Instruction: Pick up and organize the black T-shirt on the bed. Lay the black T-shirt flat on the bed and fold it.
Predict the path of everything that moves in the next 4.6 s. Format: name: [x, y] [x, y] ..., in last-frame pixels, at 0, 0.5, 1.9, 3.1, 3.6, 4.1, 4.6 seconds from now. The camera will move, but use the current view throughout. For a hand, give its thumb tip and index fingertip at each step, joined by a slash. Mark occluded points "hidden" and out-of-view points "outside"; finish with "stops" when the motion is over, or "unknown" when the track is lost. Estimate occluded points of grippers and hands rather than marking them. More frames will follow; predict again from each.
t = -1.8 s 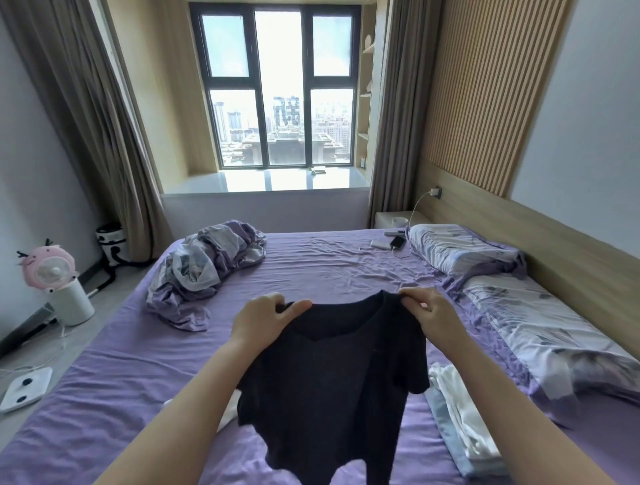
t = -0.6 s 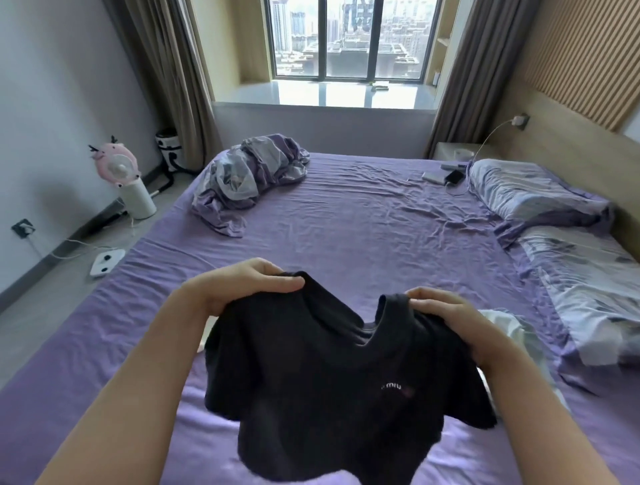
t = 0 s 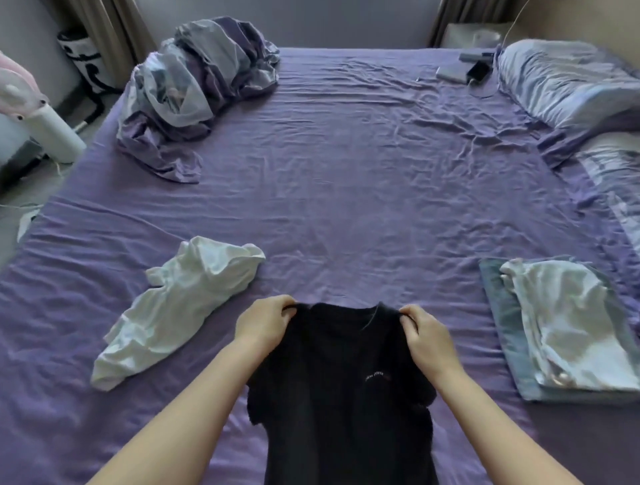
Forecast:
black T-shirt: [348, 420] [334, 361] [357, 354] [349, 373] stops
left hand: [293, 303]/[297, 302] [299, 268]/[299, 263] [392, 277]/[392, 265] [408, 312]/[401, 307] [409, 296]/[406, 303] [409, 290]/[411, 295] [414, 299]/[422, 275]
right hand: [403, 317]/[398, 315] [393, 284]/[399, 274] [433, 290]/[443, 284] [410, 346]/[407, 333] [414, 315]/[418, 309] [405, 338]/[412, 330] [425, 352]/[431, 346]

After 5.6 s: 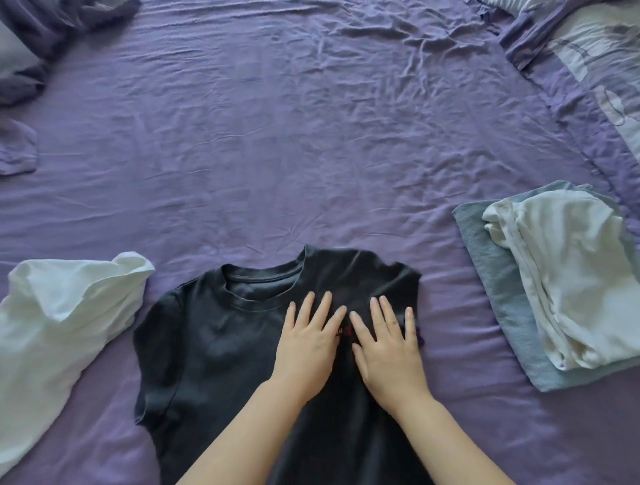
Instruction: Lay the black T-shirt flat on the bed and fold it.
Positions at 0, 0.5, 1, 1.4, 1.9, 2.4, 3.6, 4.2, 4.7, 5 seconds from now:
black T-shirt: [295, 410] [295, 410] [279, 405] [294, 422] [294, 422] [294, 422] [294, 422] [294, 422] [298, 408] [298, 408]
left hand: [336, 330]/[341, 299] [157, 343]/[141, 304] [149, 314]/[144, 313] [232, 384]/[238, 342] outside/[341, 429] outside/[345, 442] outside [356, 362]/[354, 321] [365, 286]/[369, 269] [381, 267]/[355, 259]
right hand: [357, 354]/[358, 318] [221, 329]/[211, 299] [218, 300]/[210, 270] [275, 395]/[270, 363] [393, 472]/[385, 436] outside/[439, 483] outside [372, 339]/[368, 310] [395, 322]/[392, 281] [353, 352]/[348, 320]

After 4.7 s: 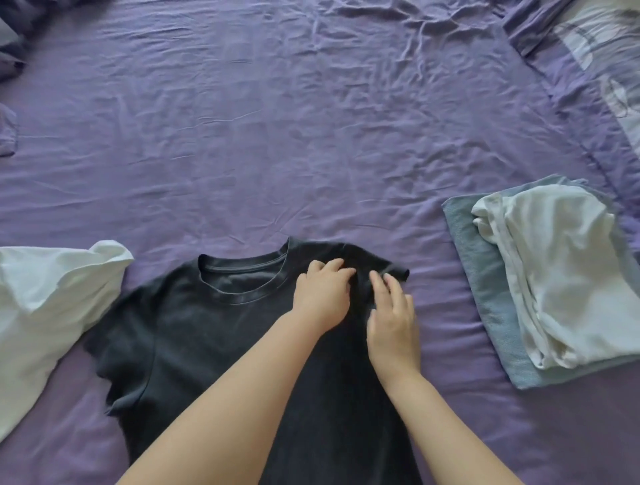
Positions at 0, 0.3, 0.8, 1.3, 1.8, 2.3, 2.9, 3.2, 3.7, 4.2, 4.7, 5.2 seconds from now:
black T-shirt: [275, 400] [274, 401] [267, 404] [267, 404] [270, 393] [286, 401] [286, 401] [286, 401] [286, 401] [277, 395] [280, 373] [275, 377]
left hand: [347, 280]/[352, 263] [362, 261]/[338, 252] [266, 309]/[265, 289] [138, 362]/[85, 327] [137, 350]/[75, 324] [175, 354]/[168, 311] [235, 423]/[225, 376] outside outside outside [157, 422]/[174, 399] [224, 410]/[225, 380]
right hand: [375, 317]/[373, 275] [331, 346]/[328, 314] [301, 363]/[306, 321] [174, 358]/[162, 321] [168, 336]/[156, 302] [220, 337]/[212, 304] [253, 429]/[262, 380] outside outside outside [330, 410]/[314, 375] [321, 421]/[315, 400]

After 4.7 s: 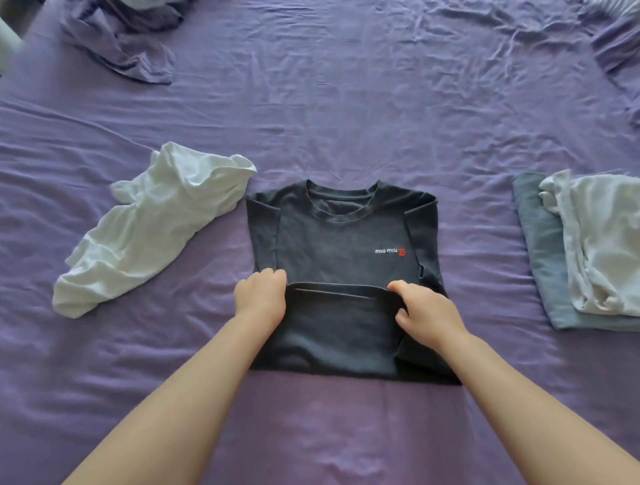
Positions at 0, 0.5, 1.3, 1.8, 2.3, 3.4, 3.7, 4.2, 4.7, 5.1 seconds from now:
black T-shirt: [348, 290] [345, 290] [346, 260] [346, 255] [346, 255] [326, 244] [314, 247] [308, 250] [300, 254] [299, 255]
left hand: [269, 285]/[278, 276] [315, 291]/[316, 272] [308, 199]/[306, 197] [342, 235]/[339, 216] [338, 230]/[327, 212] [361, 240]/[365, 237] [348, 252]/[331, 226] [300, 255]/[300, 251] [256, 274]/[245, 273] [270, 233]/[253, 235]
right hand: [399, 306]/[389, 281] [389, 315]/[385, 301] [392, 207]/[392, 204] [377, 241]/[386, 198] [432, 192]/[445, 178] [389, 234]/[401, 194] [361, 229]/[338, 197] [322, 202]/[311, 198] [261, 215]/[252, 170] [314, 229]/[346, 208]

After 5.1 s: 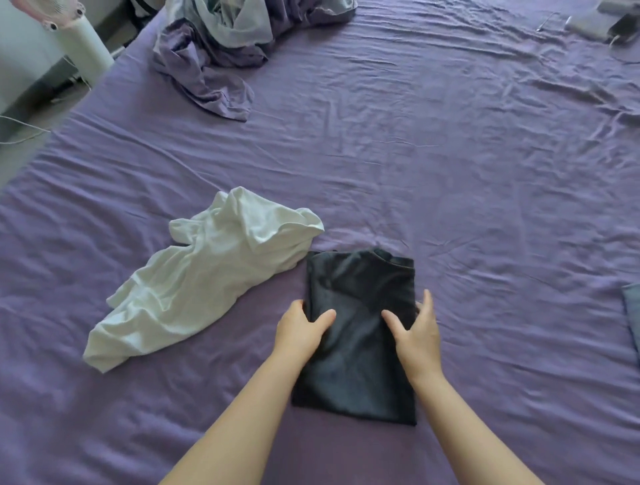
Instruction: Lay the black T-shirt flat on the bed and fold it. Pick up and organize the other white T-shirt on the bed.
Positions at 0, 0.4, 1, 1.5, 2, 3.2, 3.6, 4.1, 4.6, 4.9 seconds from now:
black T-shirt: [358, 335] [401, 328] outside outside outside hidden hidden hidden outside outside
white T-shirt: [205, 272] [205, 272] [205, 272] [205, 272] [205, 272] [205, 272] [211, 269] [213, 241] [320, 183] hidden
left hand: [333, 308]/[310, 302] [359, 285]/[363, 289] outside outside outside [248, 319]/[236, 313] [210, 256]/[198, 232] [204, 202]/[204, 211] outside unknown
right hand: [383, 311]/[421, 289] [433, 298]/[431, 293] outside outside outside [299, 306]/[309, 283] [252, 242]/[262, 217] [277, 205]/[275, 197] outside unknown

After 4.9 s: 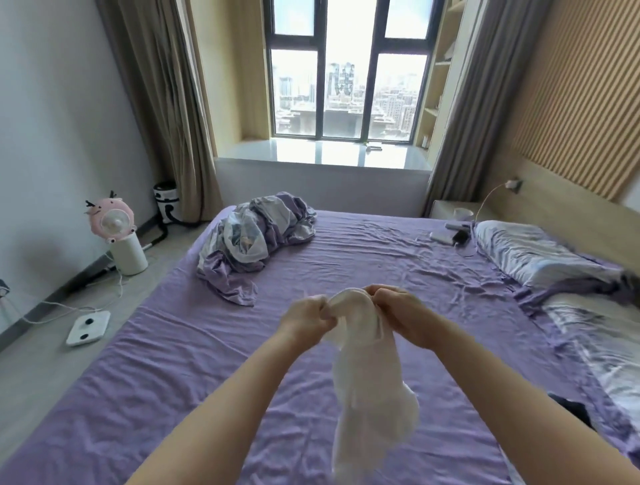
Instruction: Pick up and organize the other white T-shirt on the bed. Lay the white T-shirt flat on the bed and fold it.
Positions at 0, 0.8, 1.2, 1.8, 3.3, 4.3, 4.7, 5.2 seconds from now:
white T-shirt: [370, 385] [420, 354] [409, 354] [396, 358] outside [341, 456] [340, 455] [336, 457]
left hand: [335, 319]/[331, 314] [398, 277]/[398, 273] [417, 252]/[427, 248] [388, 315]/[367, 312] [344, 442]/[295, 470] [309, 370]/[298, 379] [309, 392]/[313, 378] [371, 422]/[368, 408]
right hand: [371, 303]/[352, 304] [487, 309]/[475, 305] [429, 264]/[420, 216] [414, 239]/[415, 237] [555, 444]/[544, 441] [396, 395]/[383, 381] [371, 394]/[377, 379] [401, 409]/[405, 413]

